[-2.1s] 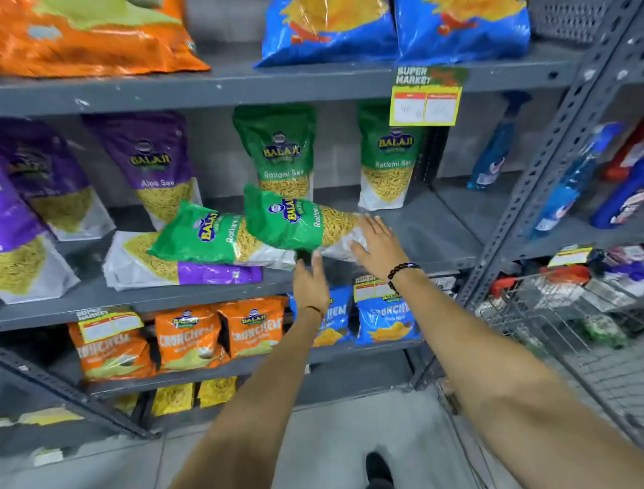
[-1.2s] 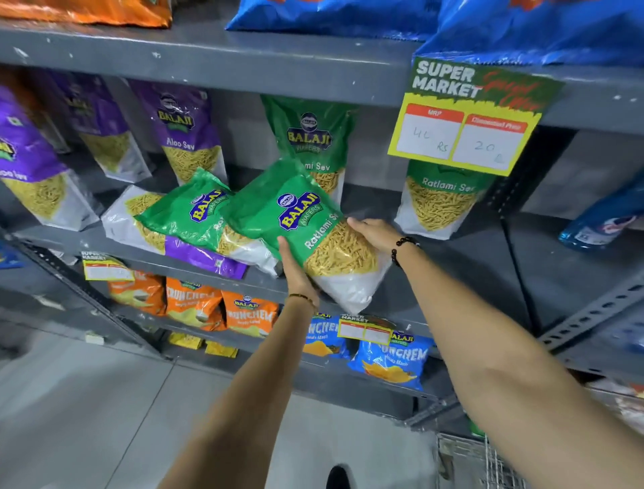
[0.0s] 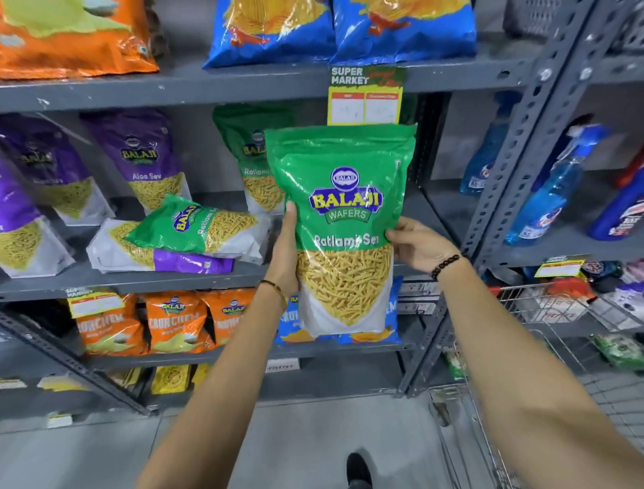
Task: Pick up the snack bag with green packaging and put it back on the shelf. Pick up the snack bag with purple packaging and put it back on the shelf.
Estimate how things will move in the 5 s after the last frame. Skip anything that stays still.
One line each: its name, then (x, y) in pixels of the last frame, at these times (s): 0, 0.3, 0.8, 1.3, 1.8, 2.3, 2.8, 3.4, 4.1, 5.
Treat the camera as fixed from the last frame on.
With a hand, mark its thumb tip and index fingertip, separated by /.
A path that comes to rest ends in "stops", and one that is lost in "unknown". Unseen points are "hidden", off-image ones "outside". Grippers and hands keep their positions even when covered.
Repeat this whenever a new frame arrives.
green Balaji Ratlami Sev bag: (342, 228) (369, 209) (384, 186) stops
green Balaji Ratlami Sev bag: (201, 230) (201, 230) (201, 230) (201, 230) (198, 228) (212, 231) (200, 229) (178, 205) (268, 188) (269, 194)
left hand: (295, 204)/(316, 204) (334, 195)/(335, 196) (351, 176)/(357, 177) (288, 228)/(296, 247) (205, 231)/(221, 247) (197, 233)/(222, 253) (166, 235)/(186, 249) (159, 212)/(172, 239) (249, 198)/(240, 212) (123, 223)/(126, 226)
right hand: (389, 236)/(371, 222) (401, 209)/(406, 207) (414, 189)/(414, 182) (368, 235)/(365, 237) (241, 206)/(248, 209) (236, 215)/(251, 224) (245, 250)/(243, 246) (214, 243)/(230, 223) (300, 203)/(309, 202) (209, 251)/(222, 262)

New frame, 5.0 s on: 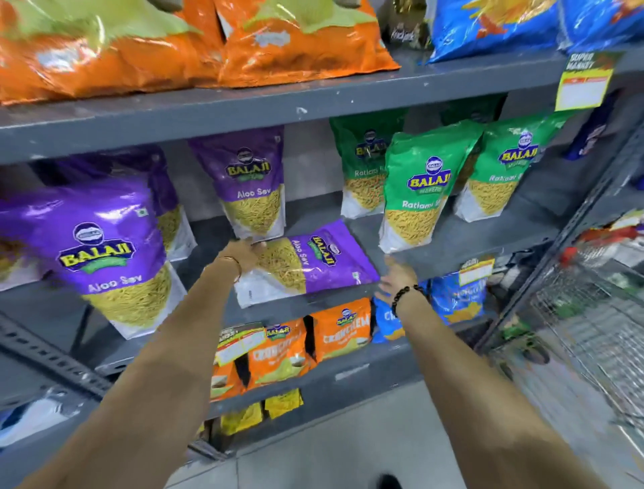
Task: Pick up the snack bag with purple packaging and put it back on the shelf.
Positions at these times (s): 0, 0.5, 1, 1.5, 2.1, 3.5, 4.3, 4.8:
purple Balaji Aloo Sev bag: (305, 264) (291, 272) (290, 266) (297, 246) (280, 254) (264, 224) stops
left hand: (260, 245)/(251, 249) (260, 248)/(248, 268) (265, 261)/(249, 272) (277, 291)/(279, 273) (261, 314)/(276, 280) (259, 283)/(245, 272) (260, 289)/(244, 278) (258, 293)/(241, 279)
right hand: (385, 255)/(383, 266) (324, 270)/(329, 279) (313, 265)/(314, 269) (329, 246)/(326, 239) (335, 245)/(315, 228) (291, 278)/(294, 258) (295, 282)/(299, 263) (294, 285)/(300, 262)

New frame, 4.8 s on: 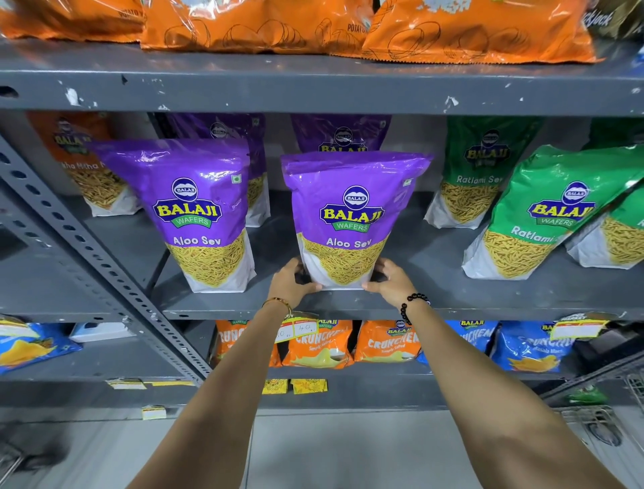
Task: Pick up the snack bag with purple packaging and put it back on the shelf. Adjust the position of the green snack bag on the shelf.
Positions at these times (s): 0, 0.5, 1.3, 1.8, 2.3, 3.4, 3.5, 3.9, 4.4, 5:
green Balaji Ratlami Sev bag: (541, 216) (541, 216) (541, 216) (541, 216) (541, 216) (541, 216) (541, 216) (524, 220) (512, 216) (512, 221)
purple Balaji Aloo Sev bag: (193, 218) (193, 218) (193, 218) (201, 216) (205, 216) (213, 233) stops
left hand: (321, 285)/(307, 264) (271, 313)/(262, 295) (204, 297)/(183, 273) (202, 292)/(190, 272) (202, 292)/(190, 274) (386, 315)/(373, 291) (425, 305)/(407, 286) (489, 279)/(457, 258) (480, 273)/(457, 264) (477, 281)/(454, 271)
right hand: (360, 287)/(370, 262) (338, 301)/(361, 286) (231, 297)/(265, 264) (226, 293)/(250, 265) (226, 293)/(249, 267) (447, 317)/(467, 306) (485, 308)/(513, 299) (520, 280)/(550, 257) (506, 279)/(522, 269) (506, 288)/(511, 272)

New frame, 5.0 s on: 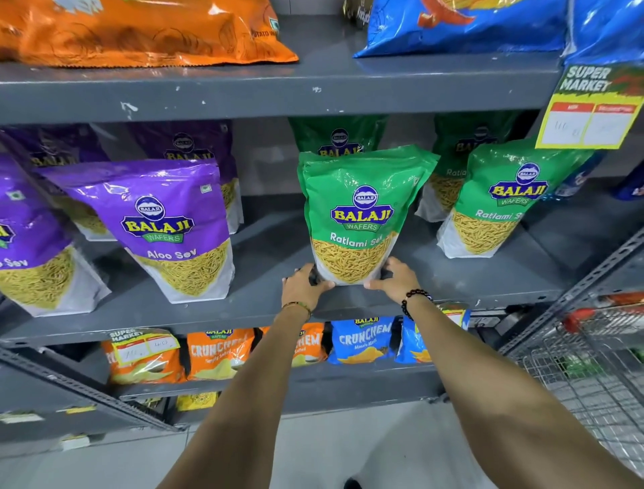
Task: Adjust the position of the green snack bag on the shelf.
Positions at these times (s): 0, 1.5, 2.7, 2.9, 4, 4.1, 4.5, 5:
green Balaji Ratlami Sev bag: (503, 200) (503, 200) (503, 207) (506, 213) (511, 216) stops
left hand: (334, 281)/(320, 272) (366, 311)/(351, 294) (466, 261)/(445, 247) (467, 266)/(446, 253) (472, 272)/(447, 256) stops
right hand: (363, 285)/(376, 268) (427, 305)/(444, 280) (494, 264)/(495, 243) (498, 269)/(497, 248) (502, 273)/(499, 248) stops

